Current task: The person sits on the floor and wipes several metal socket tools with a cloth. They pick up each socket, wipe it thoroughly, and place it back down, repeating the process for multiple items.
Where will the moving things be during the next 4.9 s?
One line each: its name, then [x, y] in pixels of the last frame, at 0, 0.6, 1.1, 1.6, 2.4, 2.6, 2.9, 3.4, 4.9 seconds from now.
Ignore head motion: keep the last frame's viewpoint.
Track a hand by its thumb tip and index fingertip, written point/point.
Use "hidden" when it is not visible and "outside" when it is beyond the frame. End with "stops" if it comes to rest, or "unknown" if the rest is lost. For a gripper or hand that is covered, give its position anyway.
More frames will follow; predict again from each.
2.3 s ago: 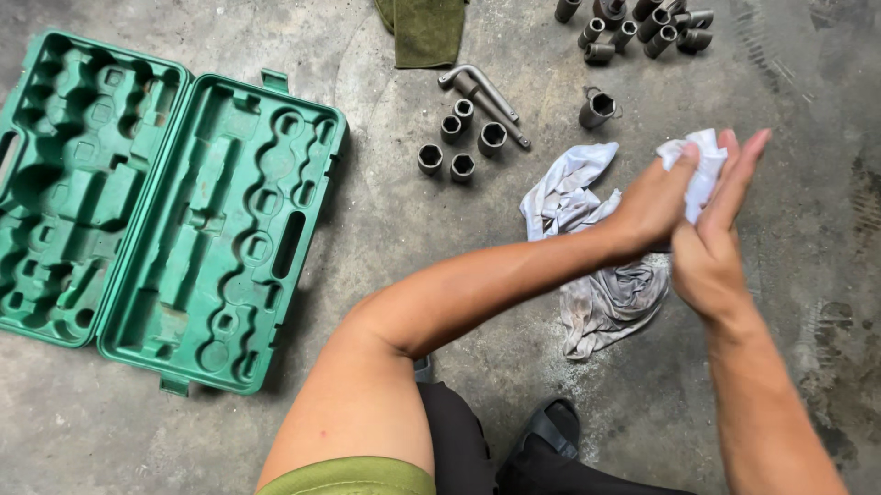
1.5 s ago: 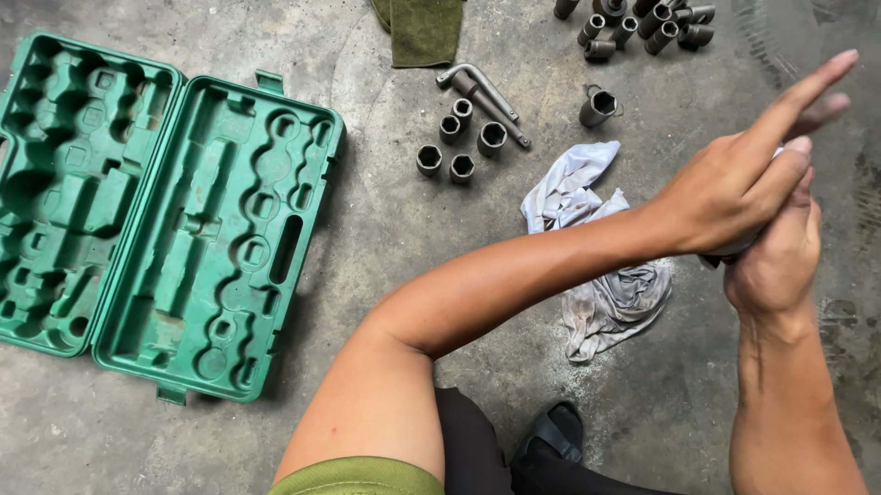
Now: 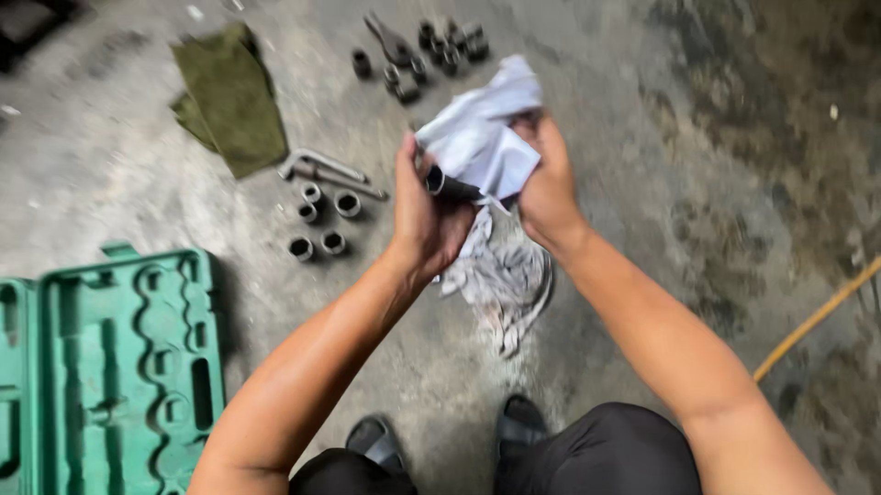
small white cloth: [482, 135] [465, 209] [508, 223] [467, 209] [413, 191] [414, 142] [377, 195] [366, 284] [387, 239]
slim metal socket: [452, 184] hidden hidden hidden [388, 220] [356, 230] [359, 244] [356, 307] [379, 270]
left hand: [410, 136]/[472, 131] [476, 269]/[479, 231] [486, 259]/[471, 237] [538, 197]/[531, 172] [389, 232]/[359, 194] [380, 232]/[343, 212] [375, 248]/[358, 231] [373, 324]/[386, 303] [395, 279]/[349, 250]
right hand: [523, 118]/[511, 91] [480, 271]/[480, 251] [545, 244]/[557, 244] unknown

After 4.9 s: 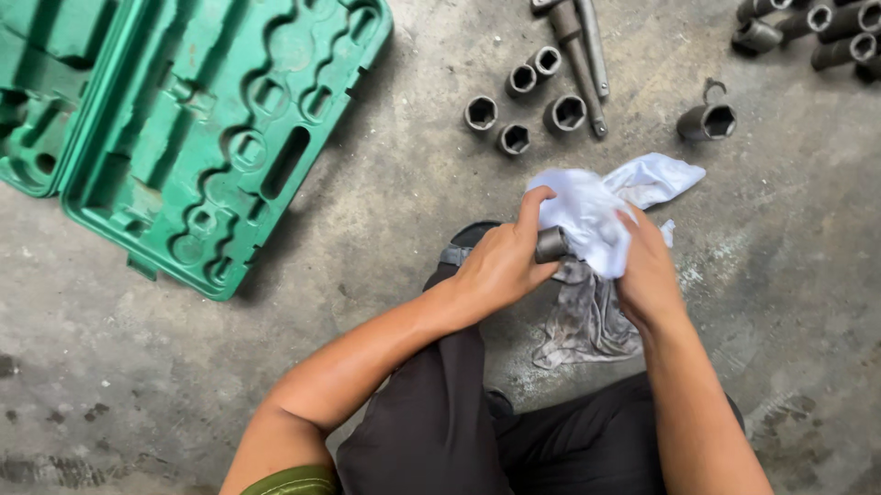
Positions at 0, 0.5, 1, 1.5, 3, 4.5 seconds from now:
small white cloth: [585, 217] [567, 201] [638, 160] [524, 204] [586, 201] [527, 248]
slim metal socket: [551, 245] [587, 243] [559, 216] hidden [557, 201] hidden
left hand: [553, 267]/[545, 197] [567, 273]/[601, 189] [567, 244]/[561, 183] [521, 212]/[524, 206] [566, 222]/[550, 206] [538, 271]/[524, 139]
right hand: [611, 216]/[588, 208] [643, 192]/[598, 183] [684, 173]/[640, 145] [542, 212]/[544, 202] [599, 206]/[598, 189] [533, 268]/[528, 237]

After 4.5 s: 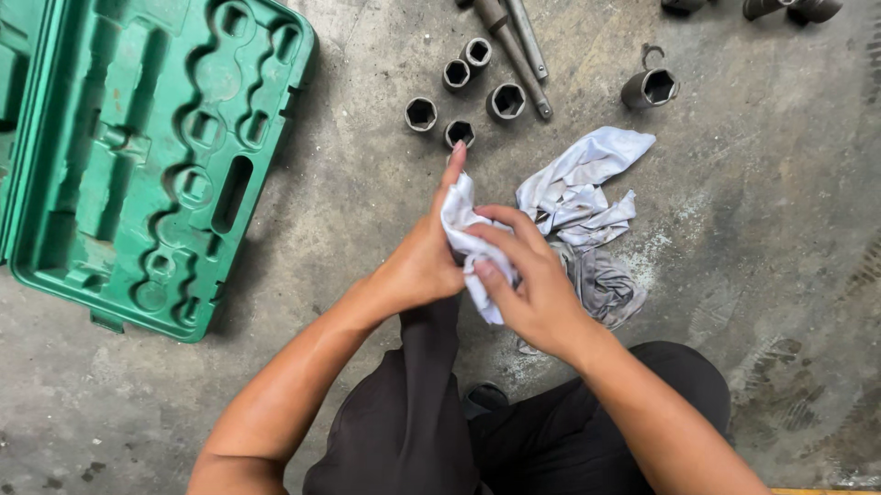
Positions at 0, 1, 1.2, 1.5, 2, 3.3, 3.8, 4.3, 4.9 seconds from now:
small white cloth: [474, 247] [487, 348] [503, 310] [542, 327] [538, 233] [492, 238] [528, 254] [538, 238] [583, 196]
slim metal socket: hidden [469, 342] [482, 307] [476, 280] [466, 231] [430, 126] [436, 74] [440, 33] [440, 33]
left hand: [491, 268]/[451, 140] [452, 373]/[529, 292] [477, 338]/[551, 238] [500, 263]/[563, 219] [453, 195]/[479, 173] [423, 110]/[408, 114] unknown
right hand: [482, 267]/[473, 236] [532, 357]/[505, 346] [539, 341]/[508, 323] [534, 302]/[505, 290] [558, 268]/[555, 224] [516, 226]/[497, 219] [551, 262]/[544, 249] [555, 255]/[557, 222] [553, 245]/[583, 206]

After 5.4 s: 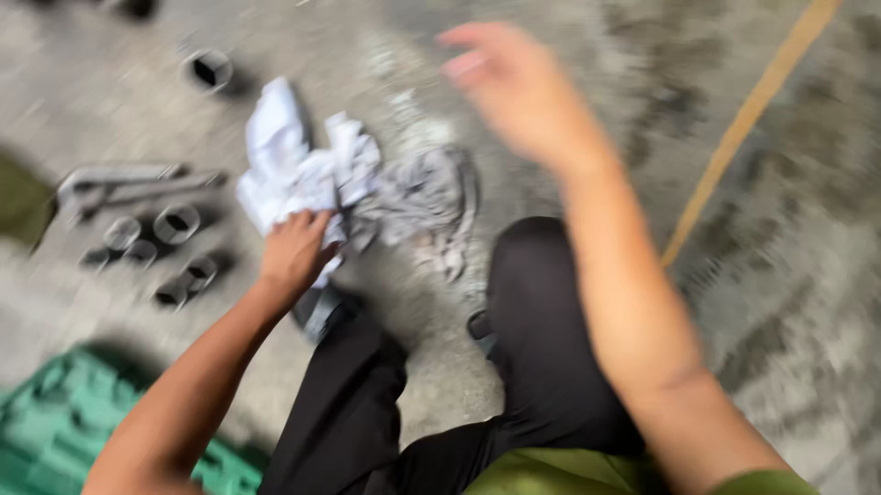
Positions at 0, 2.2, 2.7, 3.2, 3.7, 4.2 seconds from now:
small white cloth: [282, 206] [119, 302] stops
large grey rag: [420, 203] [349, 147] [422, 15] outside [276, 77] [343, 85]
large metal socket: [209, 71] [209, 71] [209, 71] [208, 74] [298, 41] [327, 83]
right hand: [454, 84]/[442, 50] [289, 92]/[277, 46] outside outside outside outside/[288, 9]

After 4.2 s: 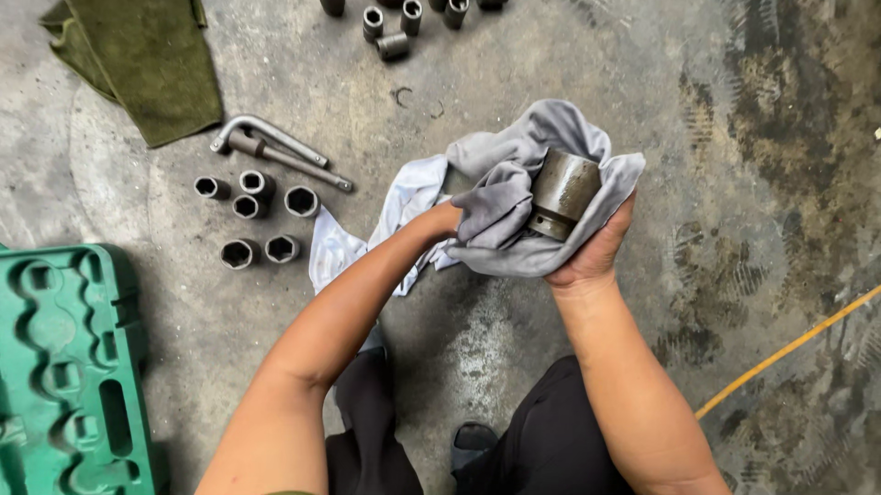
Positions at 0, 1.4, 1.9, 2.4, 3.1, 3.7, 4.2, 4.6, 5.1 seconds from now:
large grey rag: [530, 193] [538, 192] [509, 195] [402, 180] [524, 235] [504, 273] [566, 259] [544, 258] [637, 203]
left hand: [506, 213]/[510, 217] [562, 181]/[578, 168] [512, 205]/[520, 197] [457, 208]/[454, 186] [528, 222]/[520, 166] [487, 245]/[504, 223] [532, 311]/[537, 263] [545, 216]/[522, 162] [594, 269]/[612, 227]
right hand: [640, 169]/[567, 138] [593, 180]/[601, 159] [555, 169]/[548, 181] [470, 214]/[485, 150] [539, 208]/[542, 183] [491, 266]/[498, 244] [592, 279]/[584, 233] [591, 172]/[584, 133] [630, 239]/[675, 152]

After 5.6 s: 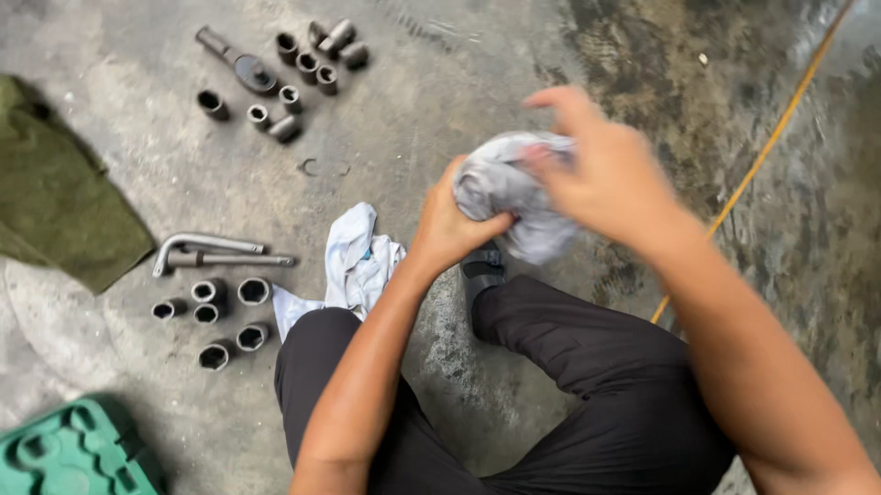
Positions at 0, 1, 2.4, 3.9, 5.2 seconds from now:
large grey rag: [516, 190] [466, 263] hidden [410, 208] [391, 194]
left hand: [501, 218]/[482, 168] [465, 311]/[476, 239] [453, 140]/[454, 116] [381, 143]/[382, 114] [364, 148]/[384, 133]
right hand: [529, 157]/[541, 112] [499, 294]/[481, 268] [381, 189]/[383, 137] [410, 171]/[432, 77] [409, 228]/[411, 169]

